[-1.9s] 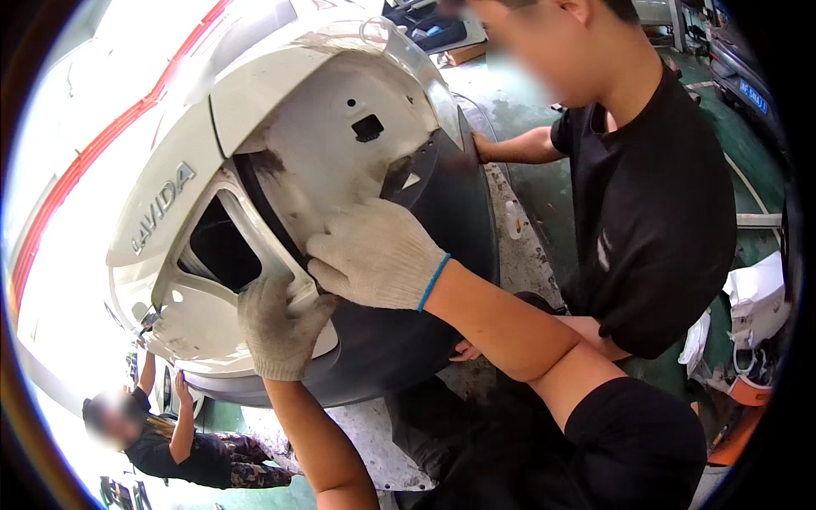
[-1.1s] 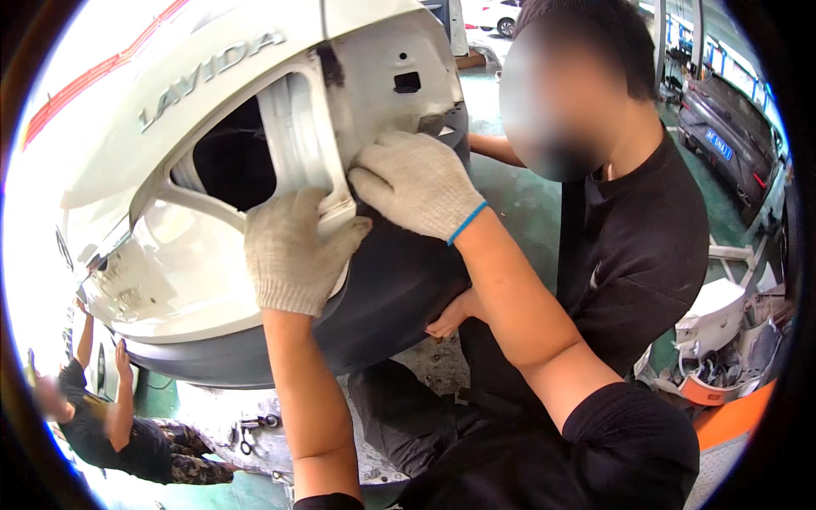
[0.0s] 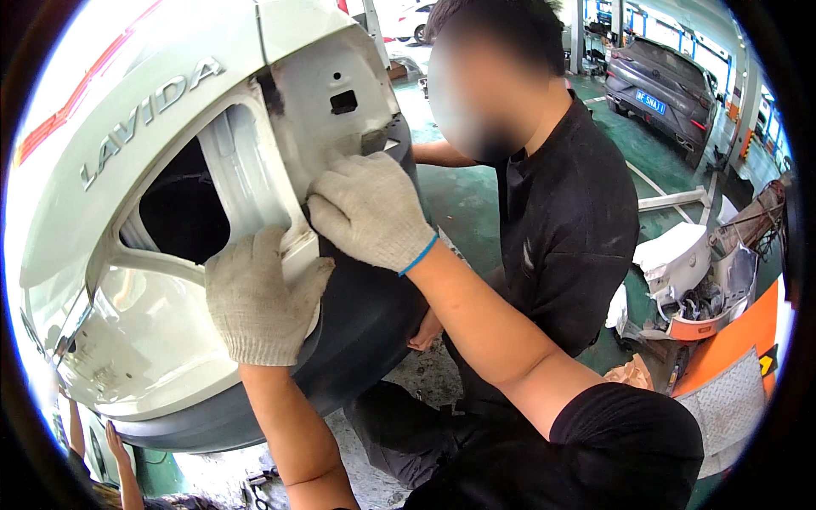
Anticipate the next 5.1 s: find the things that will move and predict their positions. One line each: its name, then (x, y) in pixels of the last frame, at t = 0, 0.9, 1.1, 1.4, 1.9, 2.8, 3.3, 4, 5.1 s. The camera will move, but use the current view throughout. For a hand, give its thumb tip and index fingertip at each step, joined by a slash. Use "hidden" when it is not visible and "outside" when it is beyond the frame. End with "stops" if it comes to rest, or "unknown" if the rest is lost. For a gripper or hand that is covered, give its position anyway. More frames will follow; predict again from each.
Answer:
long screwdriver with green and yellow handle: hidden hidden hidden hidden hidden (472, 315) (463, 325) (525, 196) (467, 167)
dark gray rear bumper cover: (360, 319) (351, 334) (344, 336) (365, 319) (227, 346) (268, 316) (240, 348) (333, 341) (387, 309)
left hand: (318, 268)/(280, 236) (306, 266)/(268, 230) (307, 261)/(267, 230) (327, 254)/(274, 225) (217, 251)/(174, 232) (227, 256)/(200, 300) (155, 312)/(146, 312) (213, 371)/(184, 383) (469, 290)/(468, 308)
right hand: (316, 206)/(328, 203) (315, 205)/(327, 207) (308, 207)/(323, 206) (316, 197)/(324, 193) (543, 449)/(535, 448) (619, 331)/(616, 335) (482, 323)/(474, 320) (540, 201)/(523, 208) (500, 171)/(497, 179)

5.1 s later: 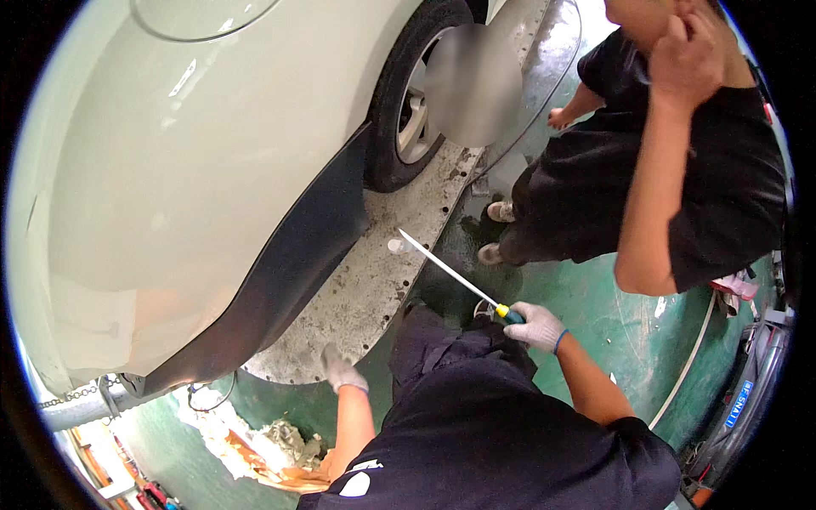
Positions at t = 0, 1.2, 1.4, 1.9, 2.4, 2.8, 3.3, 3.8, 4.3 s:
long screwdriver with green and yellow handle: (477, 292) (450, 185) (449, 171) (458, 193) (453, 182) (447, 208) (439, 213) (449, 186) (457, 170)
dark gray rear bumper cover: (274, 287) (308, 265) (309, 261) (316, 250) (356, 174) (356, 174) (356, 174) (353, 173) (302, 207)
left hand: (335, 347)/(332, 346) (340, 251)/(342, 264) (345, 251)/(341, 267) (341, 254)/(339, 269) (375, 213)/(371, 226) (382, 192)/(375, 214) (376, 182)/(367, 206) (376, 251)/(359, 211) (332, 260)/(316, 229)
right hand: (509, 333)/(512, 320) (497, 211)/(486, 203) (496, 202)/(485, 190) (501, 231)/(490, 222) (502, 212)/(488, 207) (495, 243)/(480, 241) (487, 249)/(473, 243) (481, 221)/(472, 210) (479, 198)/(470, 191)

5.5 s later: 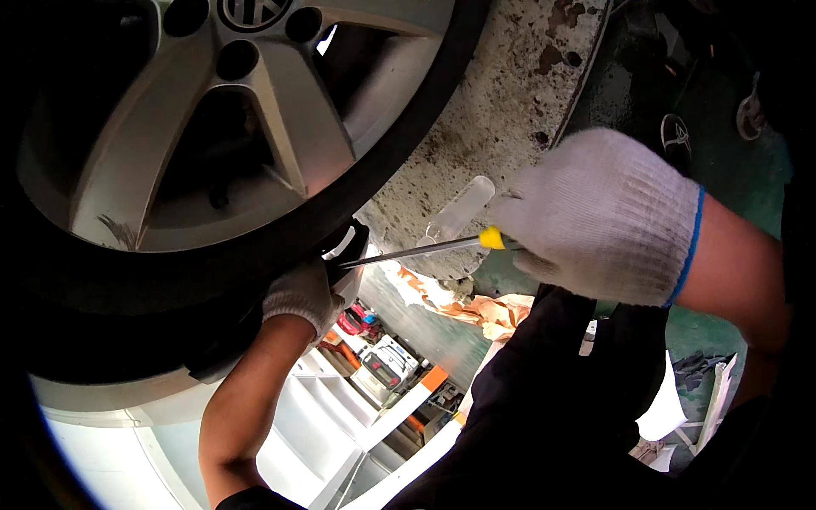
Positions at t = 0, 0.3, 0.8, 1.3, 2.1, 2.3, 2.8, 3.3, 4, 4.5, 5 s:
long screwdriver with green and yellow handle: (453, 244) (456, 265) (467, 302) (463, 285) (469, 294) (470, 290) (466, 248) (359, 323) (335, 338) (391, 300) (394, 306)
dark gray rear bumper cover: (245, 342) (240, 339) (247, 336) (272, 332) (286, 338) (282, 337) (287, 331) (296, 327) (308, 327) (298, 329) (298, 334)
left hand: (340, 300)/(319, 272) (336, 302)/(316, 266) (345, 286)/(323, 247) (342, 265)/(331, 260) (349, 254)/(347, 250) (351, 254)/(351, 254) (358, 246)/(355, 246) (365, 239)/(364, 240) (370, 239)/(371, 240) (363, 246)/(362, 243) (363, 249)/(362, 247)
right hand: (532, 251)/(525, 215) (512, 283)/(524, 259) (519, 337)/(534, 309) (527, 312)/(532, 277) (527, 322)/(532, 289) (525, 323)/(531, 289) (585, 284)/(577, 214) (466, 376)/(426, 283) (449, 405)/(379, 323) (512, 345)/(459, 276) (518, 341)/(451, 292)

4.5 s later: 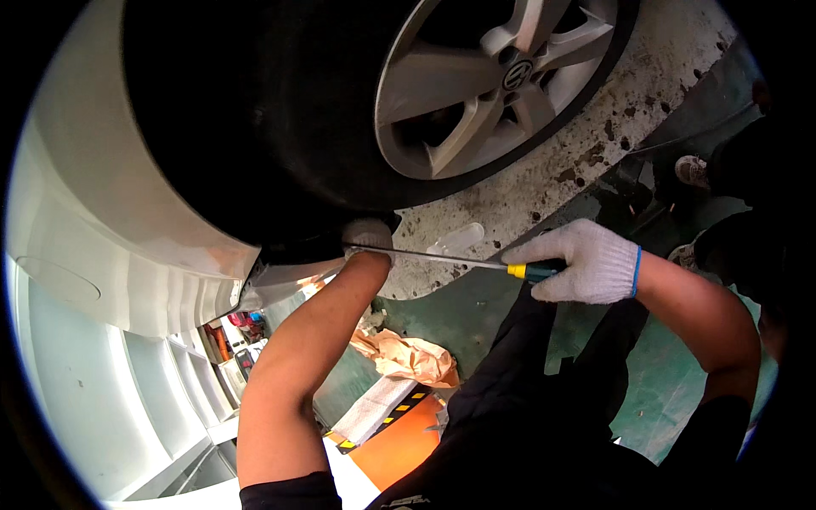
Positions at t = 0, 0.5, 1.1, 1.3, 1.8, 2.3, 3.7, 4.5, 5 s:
long screwdriver with green and yellow handle: (469, 261) (468, 265) (462, 306) (460, 304) (441, 337) (446, 331) (437, 324) (421, 345) (501, 312)
dark gray rear bumper cover: (293, 274) (290, 278) (291, 277) (292, 272) (293, 268) (288, 270) (276, 275) (276, 275) (292, 269)
right hand: (543, 295)/(513, 261) (538, 301)/(509, 267) (513, 351)/(499, 308) (517, 351)/(504, 307) (483, 389)/(479, 345) (488, 383)/(485, 337) (499, 376)/(480, 344) (467, 403)/(460, 368) (549, 361)/(539, 329)

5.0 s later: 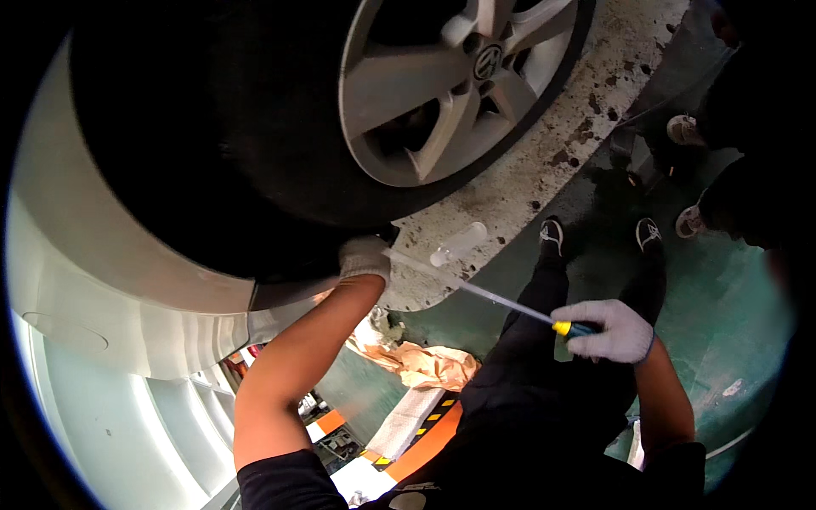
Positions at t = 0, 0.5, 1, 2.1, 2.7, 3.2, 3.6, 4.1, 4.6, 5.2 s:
long screwdriver with green and yellow handle: (513, 305) (523, 186) stops
dark gray rear bumper cover: (300, 291) (289, 293) (297, 299) (303, 304) (305, 300) (298, 300) (293, 302) (295, 303) (309, 286) (317, 284)
left hand: (375, 246)/(373, 249) (372, 254)/(365, 253) (381, 256)/(377, 259) (390, 310)/(403, 294) (391, 307)/(403, 294) (396, 302)/(405, 287) (357, 326)/(357, 315) (356, 309)/(355, 297) (360, 316)/(358, 301) (283, 302)/(294, 303)
right hand: (570, 348)/(554, 317) (541, 215)/(530, 197) (390, 267)/(383, 240) (372, 263)/(360, 241) (367, 259)/(358, 242) (366, 259)/(353, 240) (334, 290)/(332, 256) (335, 295)/(337, 275) (331, 288)/(337, 261) (343, 279)/(360, 241)

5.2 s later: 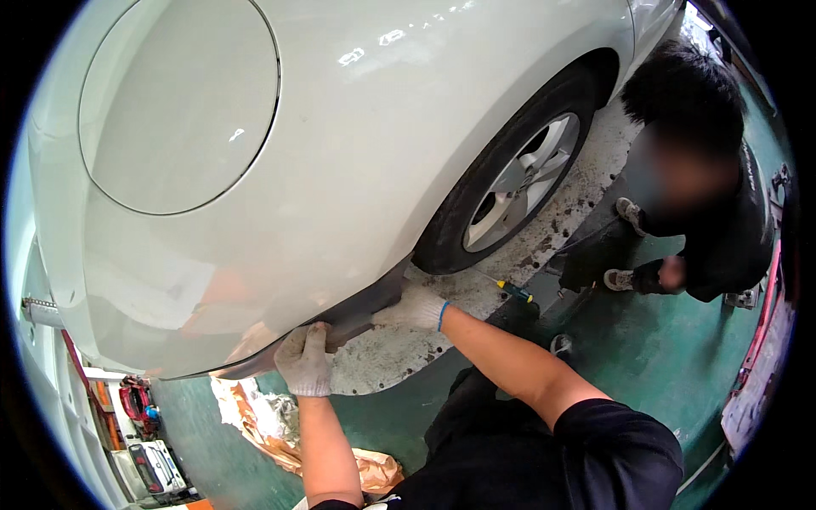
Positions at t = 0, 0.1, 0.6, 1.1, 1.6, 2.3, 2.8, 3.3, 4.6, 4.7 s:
dark gray rear bumper cover: (344, 319) (346, 320) (350, 312) (279, 356) (254, 376) (235, 359) (234, 356) (216, 358) (313, 338) (312, 339)
left hand: (318, 323)/(324, 328) (321, 323)/(324, 329) (329, 300)/(326, 323) (342, 297)/(340, 324) (304, 312)/(317, 329) (272, 343)/(291, 356) (265, 340)/(290, 350) (242, 345)/(266, 355) (255, 341)/(270, 352) (256, 340)/(269, 352)
right hand: (371, 320)/(376, 297) (371, 319)/(380, 286) (373, 317)/(387, 294) (384, 357)/(407, 335) (371, 374)/(390, 354) (329, 427)/(328, 418) (307, 408)/(309, 396) (303, 406)/(308, 390) (404, 263)/(419, 252) (404, 264)/(412, 246)

